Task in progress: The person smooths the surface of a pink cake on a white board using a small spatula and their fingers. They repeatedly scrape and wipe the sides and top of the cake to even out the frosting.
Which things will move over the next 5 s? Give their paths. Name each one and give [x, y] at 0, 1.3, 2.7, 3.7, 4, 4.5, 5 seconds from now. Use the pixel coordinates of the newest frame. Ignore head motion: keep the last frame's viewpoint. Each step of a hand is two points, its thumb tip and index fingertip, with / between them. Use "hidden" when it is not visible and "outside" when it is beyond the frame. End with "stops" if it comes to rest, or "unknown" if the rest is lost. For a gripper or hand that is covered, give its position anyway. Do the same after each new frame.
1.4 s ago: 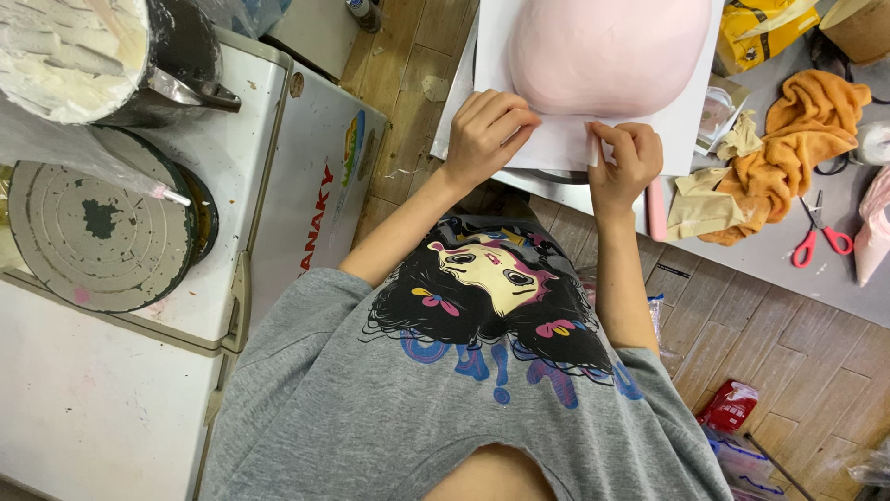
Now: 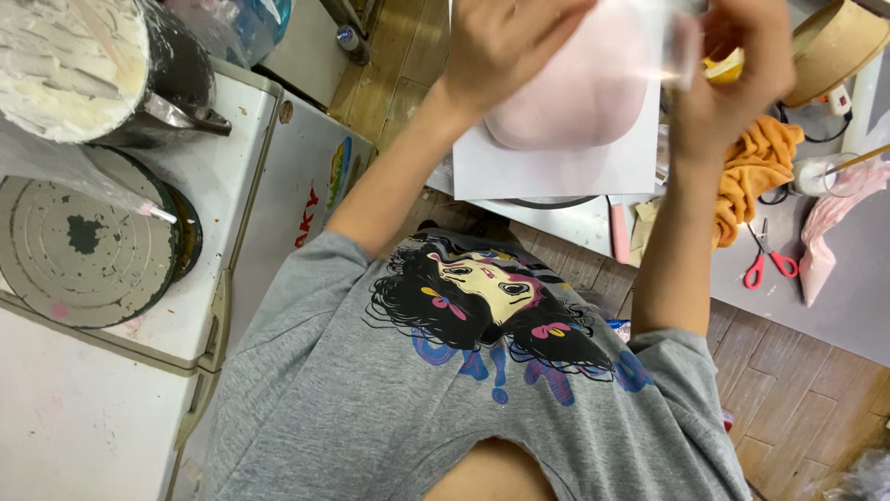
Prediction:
pink frosted cake on white square board: [567, 81] [567, 81] [567, 81] [567, 81] [567, 81] [567, 81] [608, 74]
clear flexible plastic scraper sheet: [642, 45] [582, 148] [688, 51] [579, 182] [577, 189] [585, 190] [630, 194]
dark round cake turntable: [548, 202] [548, 202] [548, 202] [548, 202] [548, 202] [548, 202] [516, 159]
left hand: [577, 5]/[570, 3] [554, 155]/[551, 155] [616, 50]/[625, 44] [557, 206]/[540, 141] [559, 231]/[557, 166] [561, 228]/[559, 169] [552, 203]/[545, 165]
right hand: [682, 24]/outside [600, 165]/[605, 164] [703, 53]/[753, 21] [571, 235]/[610, 201] [565, 231]/[567, 212] [562, 242]/[561, 238] [617, 221]/[619, 216]

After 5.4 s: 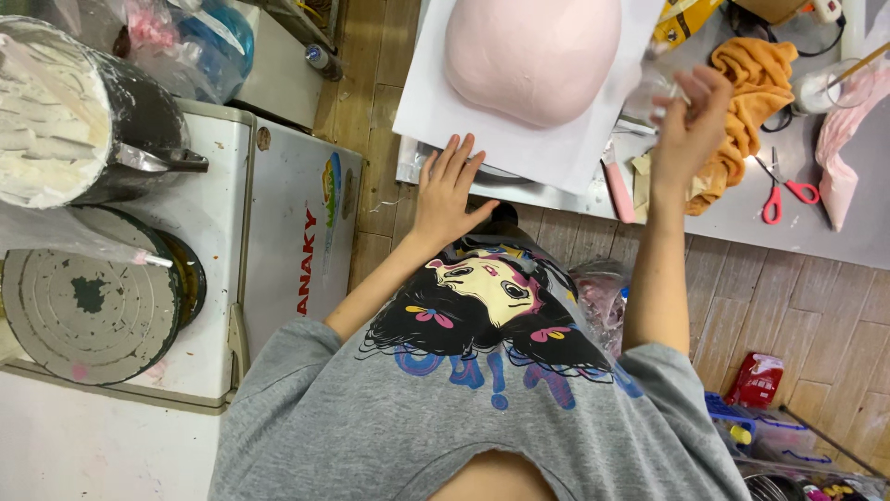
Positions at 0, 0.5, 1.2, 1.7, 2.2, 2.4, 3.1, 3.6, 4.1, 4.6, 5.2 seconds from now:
pink frosted cake on white square board: [533, 53] [521, 55] [506, 58] [500, 61] [504, 69] [507, 74] [526, 72] [513, 59] [508, 58] [502, 64] [499, 71]
clear flexible plastic scraper sheet: [648, 92] [626, 70] [587, 86] [576, 113] [591, 129] [596, 128] [604, 123] [584, 126] [617, 47] [599, 66] [578, 103]
dark round cake turntable: [494, 171] [562, 167] hidden hidden hidden hidden hidden [485, 171] [539, 169] [578, 150] hidden
left hand: [493, 203]/[480, 157] [449, 174]/[432, 143] [427, 149]/[432, 144] [393, 141]/[417, 136] [401, 169]/[460, 169] [382, 164]/[437, 160] [371, 153]/[429, 146] [354, 140]/[419, 126] [365, 139]/[424, 133] [381, 150]/[442, 150] [368, 143]/[431, 140]
right hand: [681, 97]/[695, 72] [635, 89]/[642, 66] [589, 116]/[599, 92] [577, 144]/[583, 122] [593, 167]/[600, 145] [595, 168]/[604, 145] [598, 165]/[609, 141] [590, 171]/[599, 149] [640, 86]/[642, 54] [613, 109]/[611, 81] [591, 153]/[588, 124]

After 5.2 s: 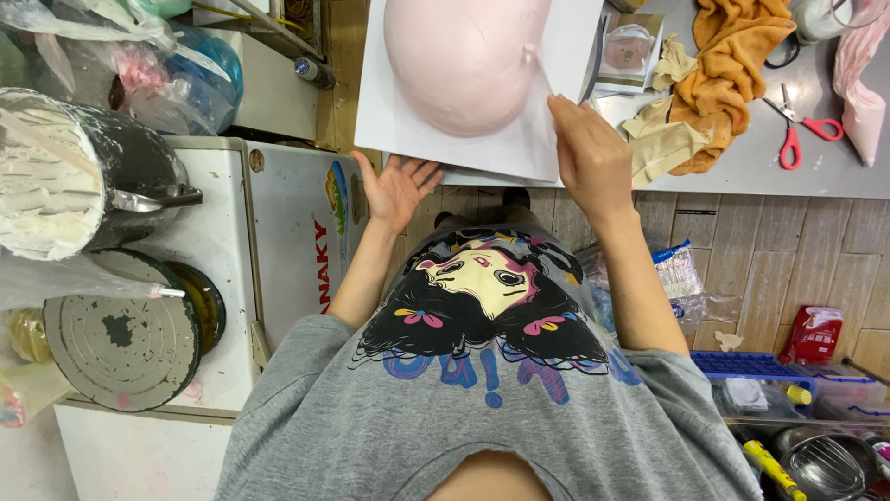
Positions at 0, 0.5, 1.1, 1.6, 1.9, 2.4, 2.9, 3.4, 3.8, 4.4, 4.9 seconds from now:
pink frosted cake on white square board: [464, 58] [469, 64] [484, 63] [475, 50] [484, 46] [486, 36] [482, 44] [476, 53] [483, 51] [499, 57] [500, 47]
clear flexible plastic scraper sheet: [541, 78] [567, 98] [626, 131] outside outside outside outside outside [562, 25] [605, 44] [595, 37]
dark round cake turntable: hidden hidden hidden [599, 64] [594, 86] [514, 159] [547, 139] hidden hidden hidden [557, 135]
left hand: [351, 156]/[414, 140] [382, 167]/[452, 159] [329, 154]/[393, 131] [330, 145]/[396, 121] [325, 148]/[372, 109] [326, 121]/[389, 108] [358, 132]/[416, 129] [347, 130]/[401, 120] [342, 126]/[402, 112] [365, 144]/[420, 131] [375, 146]/[436, 134]
right hand: [565, 127]/[554, 98] [587, 151]/[577, 122] [665, 153]/[655, 136] outside outside outside outside [607, 30]/[581, 11] [622, 65]/[587, 46] [640, 95]/[621, 68] [615, 92]/[605, 62]

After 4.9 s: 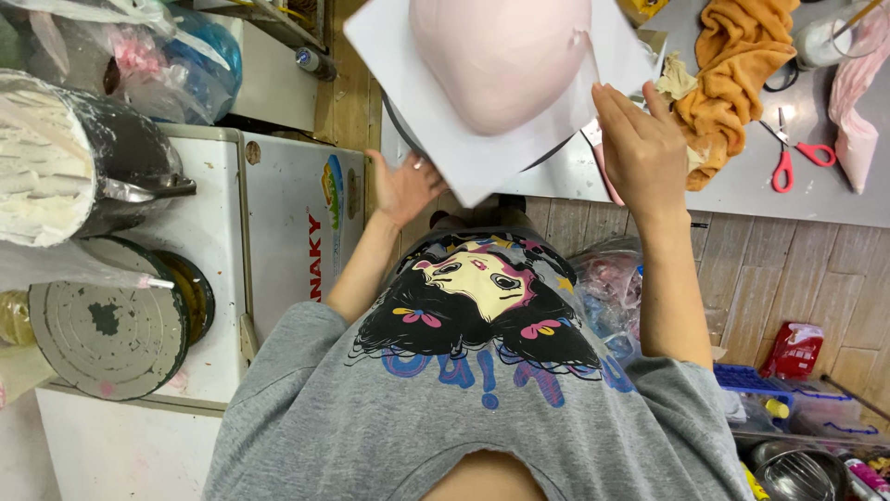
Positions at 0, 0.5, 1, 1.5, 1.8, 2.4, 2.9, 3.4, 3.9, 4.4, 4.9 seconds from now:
pink frosted cake on white square board: [498, 58] [489, 54] [489, 50] [475, 58] [470, 62] [483, 65] [497, 67] [514, 57] [503, 55] [494, 62] [518, 57]
clear flexible plastic scraper sheet: [587, 61] [574, 88] [602, 38] [580, 53] [563, 82] [583, 88] [634, 78] [597, 26] [585, 28] [551, 49] [622, 59]
dark round cake turntable: [549, 150] [515, 166] [514, 164] [565, 132] hidden hidden hidden [391, 87] [526, 162] [502, 158] [476, 153]
left hand: [366, 150]/[429, 140] [343, 144]/[413, 126] [346, 143]/[416, 124] [348, 144]/[413, 132] [331, 142]/[399, 126] [375, 149]/[437, 145] [339, 148]/[403, 123] [389, 155]/[460, 154] [352, 149]/[414, 125] [360, 141]/[415, 123] [357, 122]/[415, 104]
right hand: [605, 117]/[596, 88] [612, 128]/[601, 103] [635, 68]/[629, 35] [604, 97]/[601, 71] [593, 119]/[583, 94] [604, 137]/[599, 111] [670, 119]/[662, 89] [638, 81]/[613, 53] [620, 70]/[590, 50] [593, 102]/[568, 79] [654, 102]/[633, 80]

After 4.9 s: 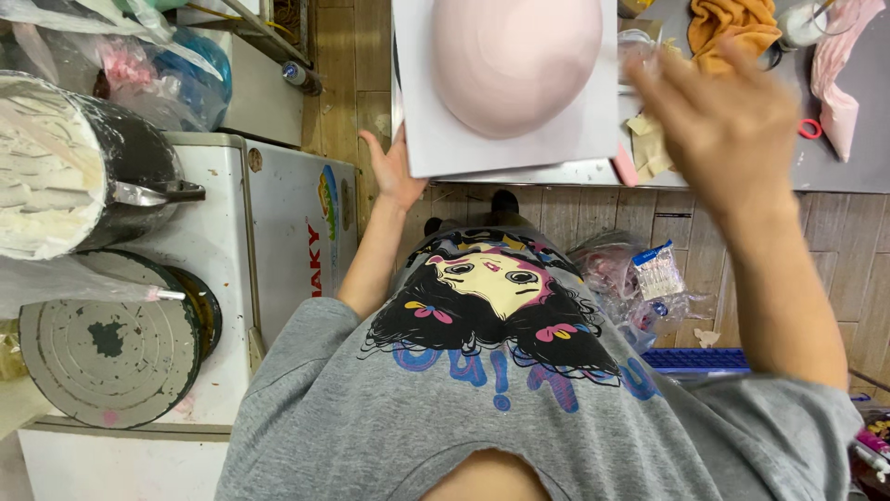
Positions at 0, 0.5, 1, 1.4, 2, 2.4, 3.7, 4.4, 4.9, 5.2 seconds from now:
pink frosted cake on white square board: [515, 61] [531, 58] [535, 51] [530, 59] [531, 57] [516, 57] [532, 72] [516, 58] [530, 47] [530, 55]
clear flexible plastic scraper sheet: [629, 53] [593, 49] [616, 16] [671, 66] [628, 58] [614, 60] [618, 105] [700, 31] [678, 22] [665, 17]
dark round cake turntable: [478, 157] [452, 153] [442, 125] [501, 149] [522, 147] [555, 137] hidden hidden [515, 157] [511, 161]
left hand: [359, 131]/[415, 112] [392, 154]/[458, 155] [380, 145]/[437, 131] [385, 134]/[435, 124] [403, 136]/[463, 131] [388, 127]/[443, 117] [379, 121]/[437, 118] [364, 110]/[432, 103] [384, 129]/[445, 122] [385, 136]/[450, 133]
right hand: [661, 92]/[640, 72] [640, 93]/[613, 72] [652, 49]/[621, 23] [708, 89]/[705, 59] [636, 79]/[642, 53] [627, 96]/[631, 70] [618, 146]/[625, 129] [750, 39]/[746, 22] unknown

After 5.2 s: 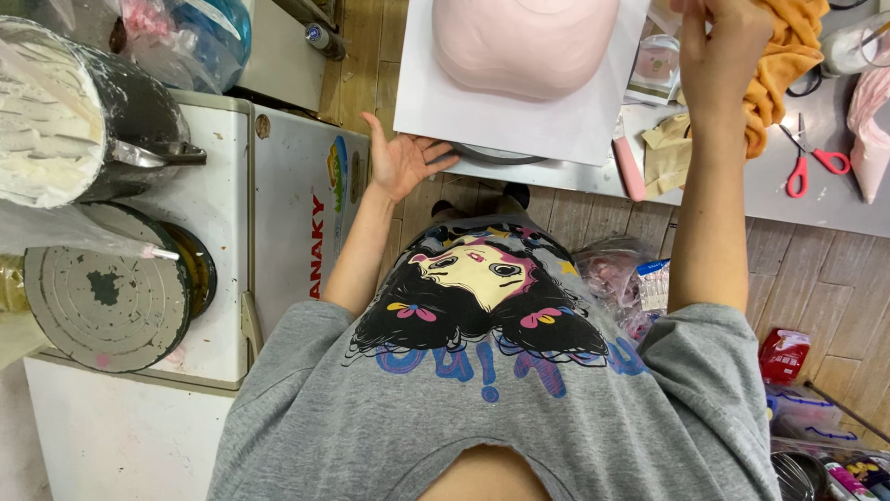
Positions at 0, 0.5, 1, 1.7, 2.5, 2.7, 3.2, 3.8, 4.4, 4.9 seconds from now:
pink frosted cake on white square board: [523, 42] [517, 49] [513, 55] [509, 50] [525, 42] [522, 43] [512, 53] [526, 56] [543, 61] [566, 52]
clear flexible plastic scraper sheet: [663, 14] [638, 33] [619, 36] [612, 56] [668, 26] [648, 27] [619, 37] [636, 57] [654, 89] [627, 146]
dark round cake turntable: [495, 154] [558, 144] [612, 110] [579, 128] [543, 148] [566, 140] hidden hidden hidden [428, 38]
left hand: [361, 116]/[435, 118] [372, 124]/[443, 117] [388, 123]/[461, 125] [363, 117]/[430, 107] [357, 101]/[425, 93] [377, 111]/[446, 109] [373, 112]/[436, 110] [410, 122]/[474, 122] [408, 129]/[470, 125] [398, 113]/[460, 105]
right hand: [700, 10]/[687, 11] [681, 59]/[662, 28] [659, 63]/[639, 39] [659, 90]/[637, 65] [703, 17]/[702, 14] [686, 49]/[670, 27] [657, 72]/[639, 43] [672, 108]/[658, 81] [669, 137]/[669, 106] [664, 177]/[664, 150]

